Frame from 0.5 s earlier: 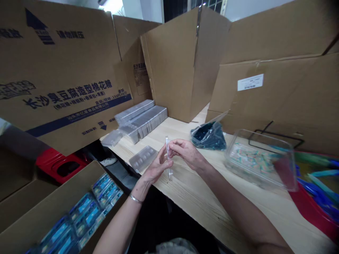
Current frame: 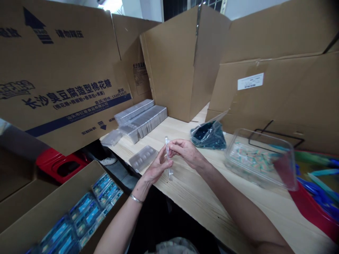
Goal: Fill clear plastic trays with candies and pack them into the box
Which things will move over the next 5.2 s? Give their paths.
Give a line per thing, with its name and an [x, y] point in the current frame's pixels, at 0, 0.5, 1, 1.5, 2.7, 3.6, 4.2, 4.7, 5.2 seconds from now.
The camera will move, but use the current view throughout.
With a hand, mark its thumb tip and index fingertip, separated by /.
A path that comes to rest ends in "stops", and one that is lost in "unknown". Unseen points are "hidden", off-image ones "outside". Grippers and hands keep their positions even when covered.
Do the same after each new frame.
clear plastic tray: [169, 159] [169, 159] [169, 160] [169, 160] [136, 172] [135, 171] [155, 159] [161, 152] [170, 149]
clear plastic tray: hidden hidden hidden hidden [147, 145] [162, 135] [157, 134] stops
left hand: [172, 161]/[169, 143] [173, 163]/[170, 144] [173, 163]/[169, 145] [173, 163]/[169, 145] [131, 167]/[134, 159] [129, 165]/[133, 157] [158, 165]/[149, 146] [158, 165]/[149, 144] [146, 167]/[137, 154]
right hand: [169, 145]/[169, 150] [170, 144]/[168, 149] [169, 145]/[168, 148] [168, 146]/[169, 149] [150, 137]/[150, 138] [162, 137]/[159, 138] [149, 151]/[150, 154] [162, 144]/[159, 143] [169, 162]/[164, 156]

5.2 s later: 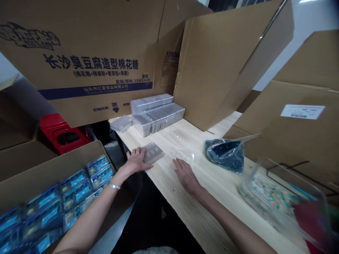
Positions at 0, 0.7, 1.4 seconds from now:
small stack of clear plastic trays: [150, 154] [143, 152] [161, 163]
left hand: [153, 165]/[146, 148] [147, 158]/[140, 145] [168, 168]/[164, 149]
right hand: [178, 168]/[174, 160] [162, 143]/[159, 144] [167, 155]/[166, 157]

